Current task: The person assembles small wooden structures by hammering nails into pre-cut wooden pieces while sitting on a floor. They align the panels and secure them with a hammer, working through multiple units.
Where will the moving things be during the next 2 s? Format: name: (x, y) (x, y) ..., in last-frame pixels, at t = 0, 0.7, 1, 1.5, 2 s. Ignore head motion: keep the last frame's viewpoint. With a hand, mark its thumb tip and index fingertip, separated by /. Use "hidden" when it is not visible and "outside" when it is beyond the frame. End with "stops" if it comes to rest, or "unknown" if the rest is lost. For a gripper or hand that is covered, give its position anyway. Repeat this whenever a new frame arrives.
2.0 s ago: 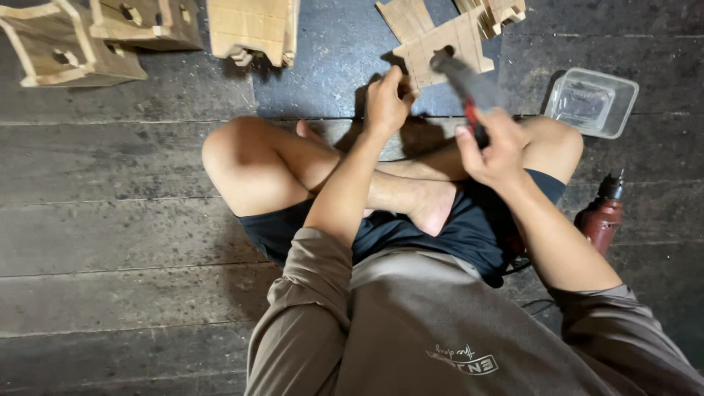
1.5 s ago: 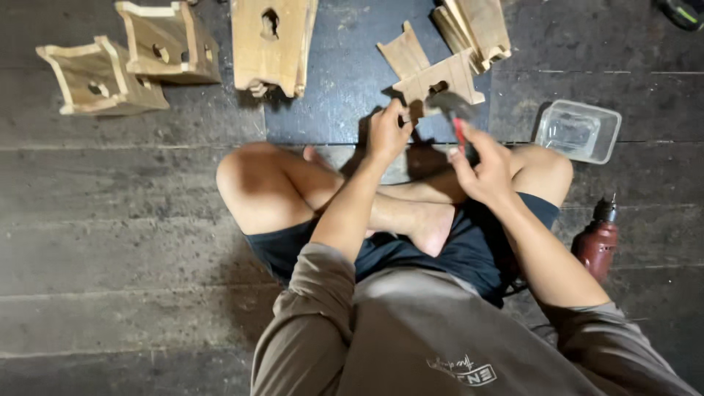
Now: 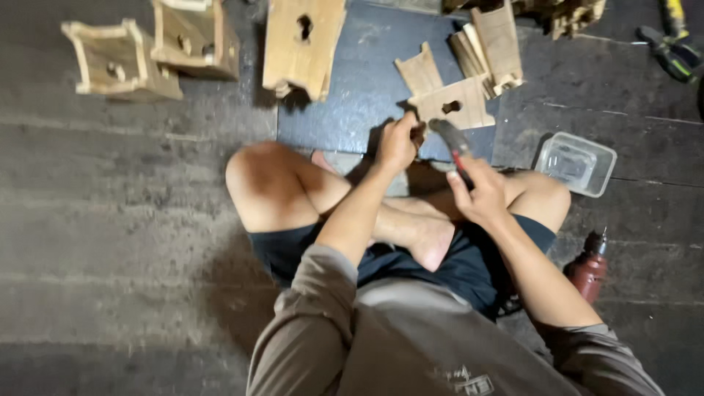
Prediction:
claw hammer with red and black handle: (456, 154) (472, 155) (468, 144) (491, 155) (460, 143)
right hand: (449, 171)/(456, 158) (460, 173)/(473, 152) (462, 168)/(466, 153) (474, 181)/(493, 164) (456, 167)/(466, 148)

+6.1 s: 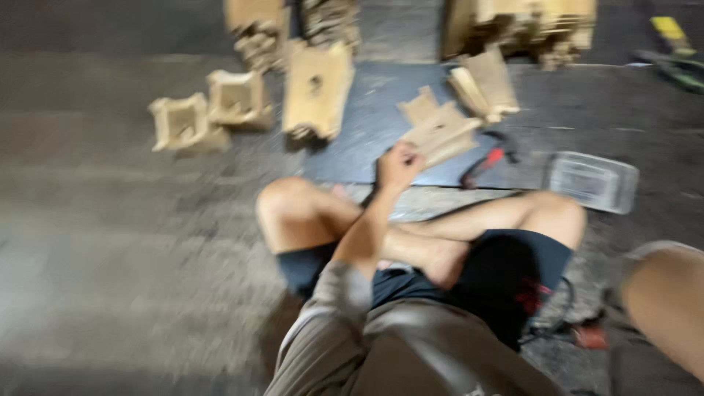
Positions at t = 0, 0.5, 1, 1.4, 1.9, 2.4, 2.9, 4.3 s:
wooden keyhole panel with attached side piece: (440, 132) (437, 132) (440, 136) (443, 146) stops
left hand: (421, 156)/(415, 151) (408, 149)/(405, 146) (417, 159)/(404, 136) (417, 163)/(410, 135) stops

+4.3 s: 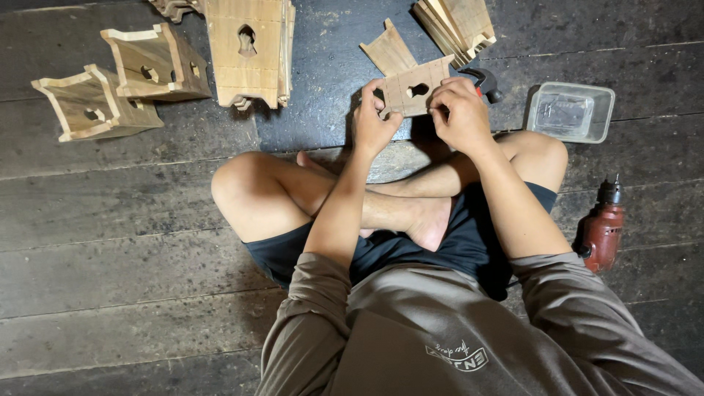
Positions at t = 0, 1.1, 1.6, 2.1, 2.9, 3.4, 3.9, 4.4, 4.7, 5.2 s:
right hand: (432, 112)/(435, 109) (434, 109)/(436, 109) (435, 110)/(438, 109) (431, 114)/(435, 112) (453, 116)/(456, 118) (440, 112)/(440, 116) (435, 114)/(436, 114) (441, 119)/(436, 111) (428, 108)/(427, 110) (456, 104)/(477, 90)

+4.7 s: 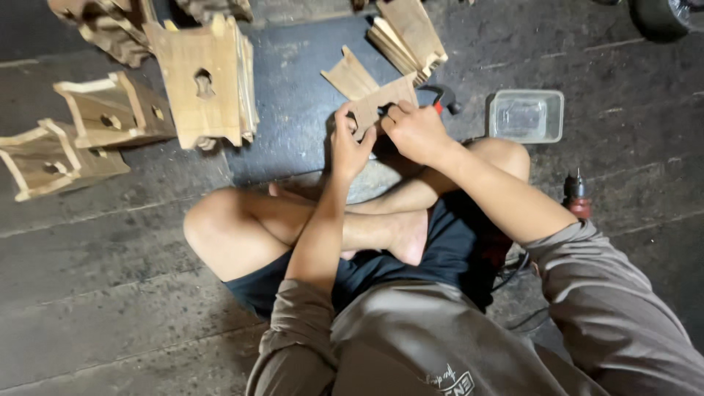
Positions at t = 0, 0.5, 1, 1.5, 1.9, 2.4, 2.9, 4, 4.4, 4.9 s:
claw hammer with red and black handle: (439, 106) (436, 114) (471, 107) (411, 141) (412, 140) (425, 136) (423, 144) (438, 150) (426, 147) (408, 141)
right hand: (394, 127)/(393, 128) (421, 120)/(439, 104) (449, 130)/(476, 99) (411, 160)/(412, 135) (418, 152)/(413, 137) (436, 152)/(430, 132) (432, 160)/(428, 151) (444, 166)/(446, 145) (434, 161)/(430, 151) (417, 153)/(410, 141)

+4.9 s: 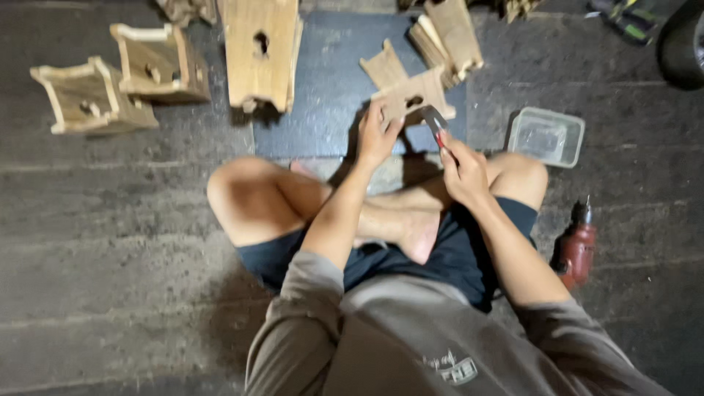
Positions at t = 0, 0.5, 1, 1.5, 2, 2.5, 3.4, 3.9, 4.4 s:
claw hammer with red and black handle: (439, 133) (439, 137) (477, 125) (478, 118) stops
wooden keyhole panel with attached side piece: (414, 99) (414, 100) (414, 103) (425, 115) (421, 143) (361, 160) (365, 156) (361, 152) (398, 92)
small plain wooden panel: (384, 67) (384, 67) (384, 67) (384, 67) (384, 67) (384, 67) (388, 124) (390, 129) (404, 126)
left hand: (399, 120)/(386, 104) (401, 119)/(388, 103) (398, 123)/(376, 95) (399, 137)/(374, 100) (397, 149)/(366, 127) (363, 166)/(321, 134) (379, 172)/(329, 133) (379, 174)/(332, 130) (392, 126)/(411, 77)
right hand: (445, 147)/(440, 134) (443, 152)/(438, 143) (478, 137)/(480, 122) (490, 125)/(485, 105) (421, 176)/(425, 166) (437, 152)/(436, 146) (408, 143)/(412, 128) (404, 140)/(401, 132) (407, 135)/(424, 101)

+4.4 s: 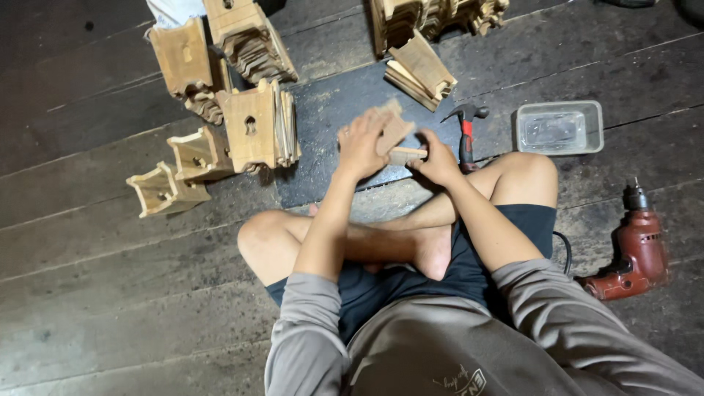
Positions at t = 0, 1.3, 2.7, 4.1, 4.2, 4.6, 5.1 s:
wooden keyhole panel with attached side piece: (385, 130) (376, 149) (386, 140) stops
small plain wooden panel: (406, 155) (390, 168) (389, 162) stops
left hand: (388, 159)/(392, 115) (383, 173)/(335, 138) (371, 164)/(358, 155) (369, 165)/(358, 161) stops
right hand: (407, 163)/(416, 129) (406, 161)/(410, 154) (418, 152)/(419, 141) stops

